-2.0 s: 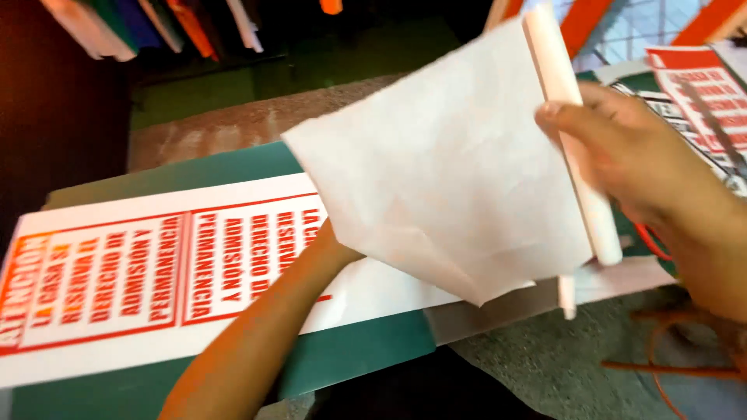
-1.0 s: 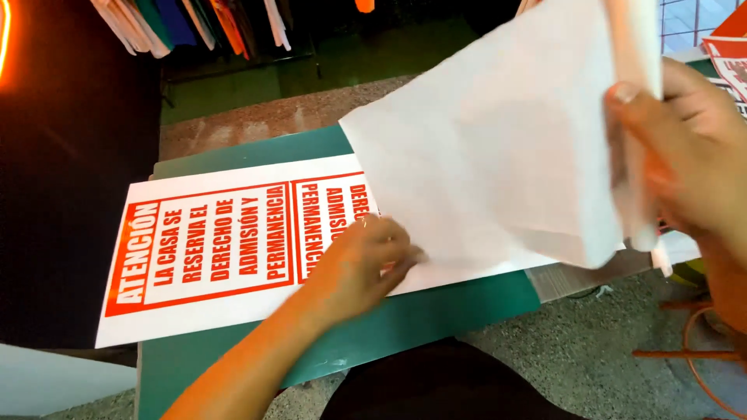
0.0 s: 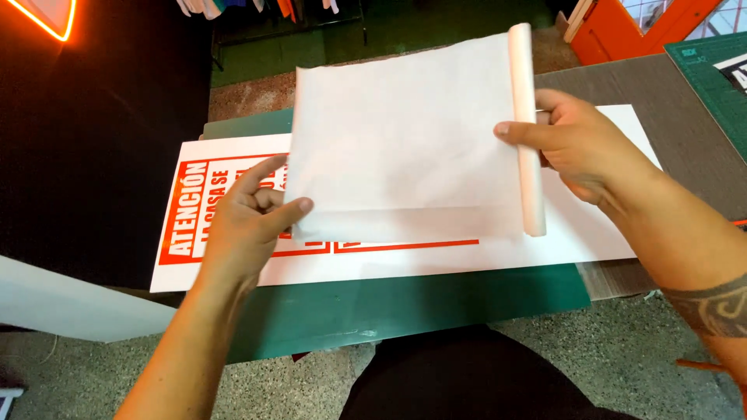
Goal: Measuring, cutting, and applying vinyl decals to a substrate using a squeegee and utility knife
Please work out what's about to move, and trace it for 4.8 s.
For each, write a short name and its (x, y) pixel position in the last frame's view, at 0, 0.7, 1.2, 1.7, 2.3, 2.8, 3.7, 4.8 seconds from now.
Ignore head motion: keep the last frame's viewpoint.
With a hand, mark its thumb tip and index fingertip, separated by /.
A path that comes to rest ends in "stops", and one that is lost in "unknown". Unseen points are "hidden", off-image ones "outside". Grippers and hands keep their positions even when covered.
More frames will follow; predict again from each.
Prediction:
translucent white transfer tape sheet: (411, 146) (414, 155) (413, 173) (412, 172) (419, 164) (424, 162) stops
left hand: (308, 202)/(291, 164) (286, 169)/(269, 146) (301, 184)/(285, 179) (305, 193)/(283, 186) (311, 188)/(293, 189) (316, 186)/(298, 188) (320, 187)/(303, 189) (321, 193)/(300, 194)
right hand: (498, 131)/(500, 111) (497, 122)/(498, 116) (488, 133)/(488, 140) (473, 127)/(479, 135) (481, 113)/(481, 120) (488, 109)/(486, 114) (489, 111)/(489, 117) (480, 104)/(475, 110)

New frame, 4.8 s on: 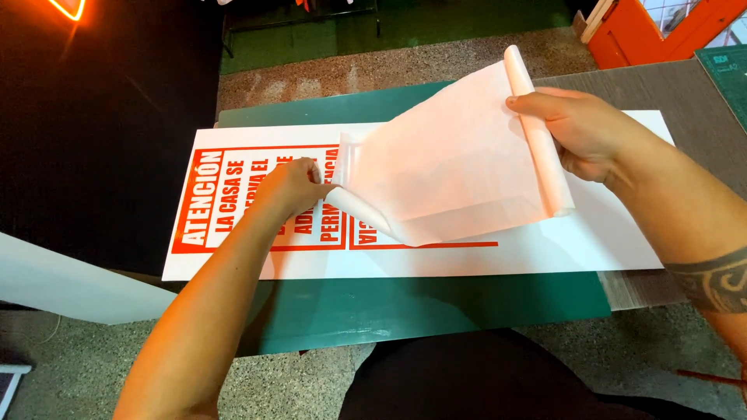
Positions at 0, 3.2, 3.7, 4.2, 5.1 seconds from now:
translucent white transfer tape sheet: (448, 161) hidden hidden hidden (477, 203)
blue squeegee: hidden outside outside outside (371, 213)
left hand: (337, 187)/(316, 188) outside outside outside (341, 222)/(360, 202)

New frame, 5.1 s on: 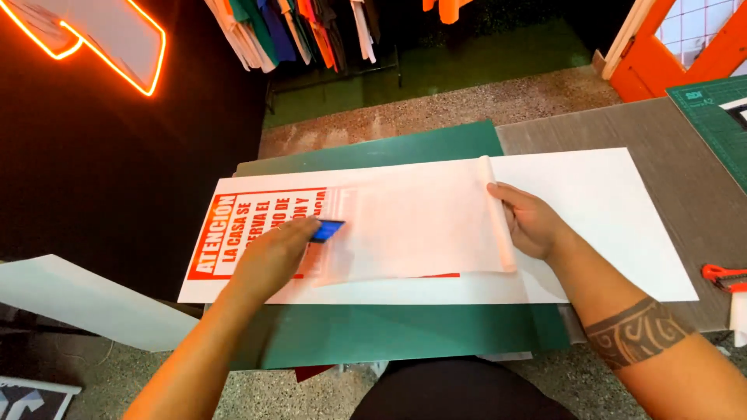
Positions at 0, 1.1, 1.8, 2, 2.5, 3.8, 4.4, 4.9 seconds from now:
blue squeegee: (326, 230) (335, 196) (291, 282) (327, 253) (349, 182) (366, 206) (363, 211) (347, 292)
left hand: (300, 238)/(316, 221) (315, 200)/(331, 190) (270, 300)/(291, 281) (312, 262)/(326, 247) (331, 188)/(345, 174) (349, 212)/(364, 204) (347, 224)/(346, 229) (329, 306)/(348, 291)

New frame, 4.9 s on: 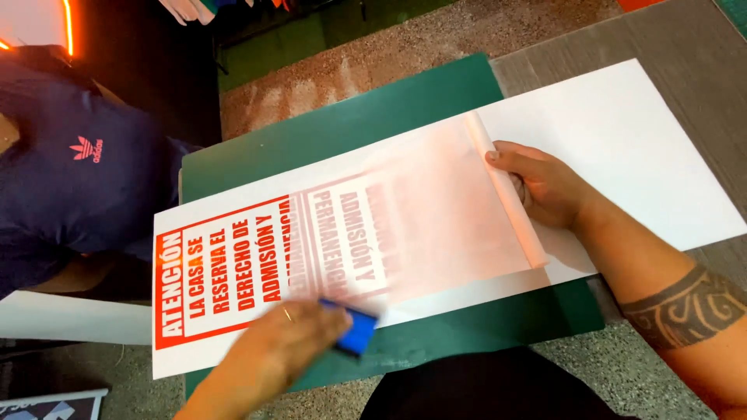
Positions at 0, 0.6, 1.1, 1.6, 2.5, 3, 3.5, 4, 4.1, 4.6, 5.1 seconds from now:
translucent white transfer tape sheet: (406, 217) (405, 215) (409, 216) (407, 223) (405, 214) (398, 220) (405, 220) (386, 231) (386, 231) (361, 230) (394, 225)
blue squeegee: (351, 328) (360, 152) (393, 256) (384, 287) (414, 232) (413, 279) (404, 143) (433, 222) (455, 273) (470, 307) (382, 237)
left hand: (334, 351)/(352, 327) (342, 171)/(351, 154) (371, 271)/(378, 256) (357, 287)/(382, 272) (392, 244)/(401, 230) (395, 288)/(411, 270) (386, 157)/(398, 143) (414, 240)/(423, 222) (431, 284)/(442, 266) (447, 312)/(460, 287) (375, 254)/(390, 237)
right hand: (487, 155)/(487, 170) (484, 152)/(475, 154) (482, 152)/(474, 158) (491, 152)/(488, 165) (485, 152)/(471, 154) (482, 161)/(462, 156) (478, 156)/(458, 153) (479, 154)/(464, 158) (482, 148)/(463, 157) (442, 246)/(410, 236) (460, 232)/(450, 207)

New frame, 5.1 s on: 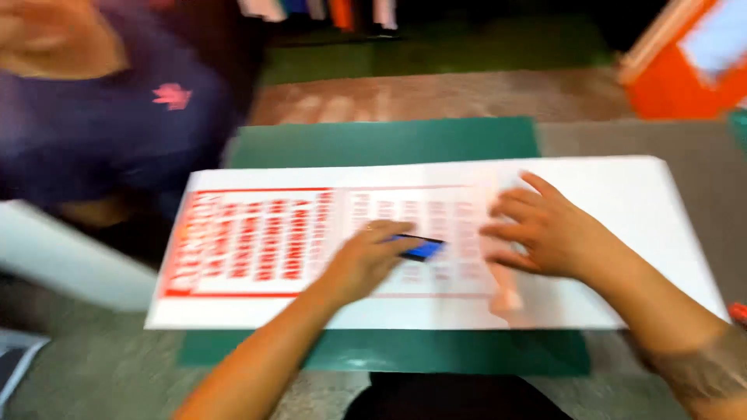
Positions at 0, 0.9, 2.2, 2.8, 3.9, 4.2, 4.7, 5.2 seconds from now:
blue squeegee: (419, 247) (439, 275) (443, 178) (487, 337) (317, 200) (373, 202) (488, 193) (349, 238)
left hand: (408, 261)/(428, 249) (428, 285)/(442, 268) (444, 177)/(438, 167) (484, 339)/(493, 317) (315, 186)/(306, 204) (373, 191)/(360, 199) (493, 187)/(477, 191) (357, 232)/(339, 227)
right hand: (488, 262)/(484, 238) (536, 224)/(526, 225) (536, 215)/(531, 216) (536, 214)/(552, 218) (541, 210)/(553, 219) (543, 212)/(536, 219) (540, 203)/(531, 207) (545, 212)/(545, 226)

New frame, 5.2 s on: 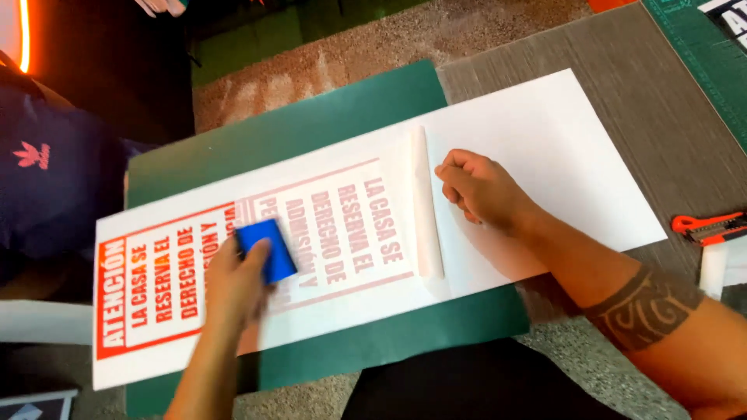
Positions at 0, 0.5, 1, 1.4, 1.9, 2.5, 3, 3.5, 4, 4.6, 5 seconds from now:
translucent white transfer tape sheet: (336, 228) (323, 231) (334, 234) (329, 237) (354, 235) (357, 236) (354, 226) (356, 237) stops
blue squeegee: (266, 251) (385, 207) (372, 205) (363, 207) (378, 188) (388, 119) (463, 186) (373, 210) (345, 186) (400, 192) (364, 354)
left hand: (268, 244)/(255, 241) (395, 202)/(388, 213) (367, 194)/(369, 200) (365, 194)/(363, 204) (377, 181)/(375, 190) (399, 123)/(390, 135) (455, 179)/(448, 182) (374, 202)/(364, 199) (354, 183)/(351, 184) (400, 221)/(401, 195) (358, 368)/(380, 340)
right hand: (445, 174)/(448, 189) (413, 204)/(379, 165) (461, 187)/(456, 174) (418, 268)/(387, 239) (466, 266)/(477, 244) (475, 254)/(488, 247) (479, 248)/(490, 238) (528, 193)/(512, 192) (536, 183)/(514, 185) (491, 201)/(489, 183) (471, 209)/(481, 161)

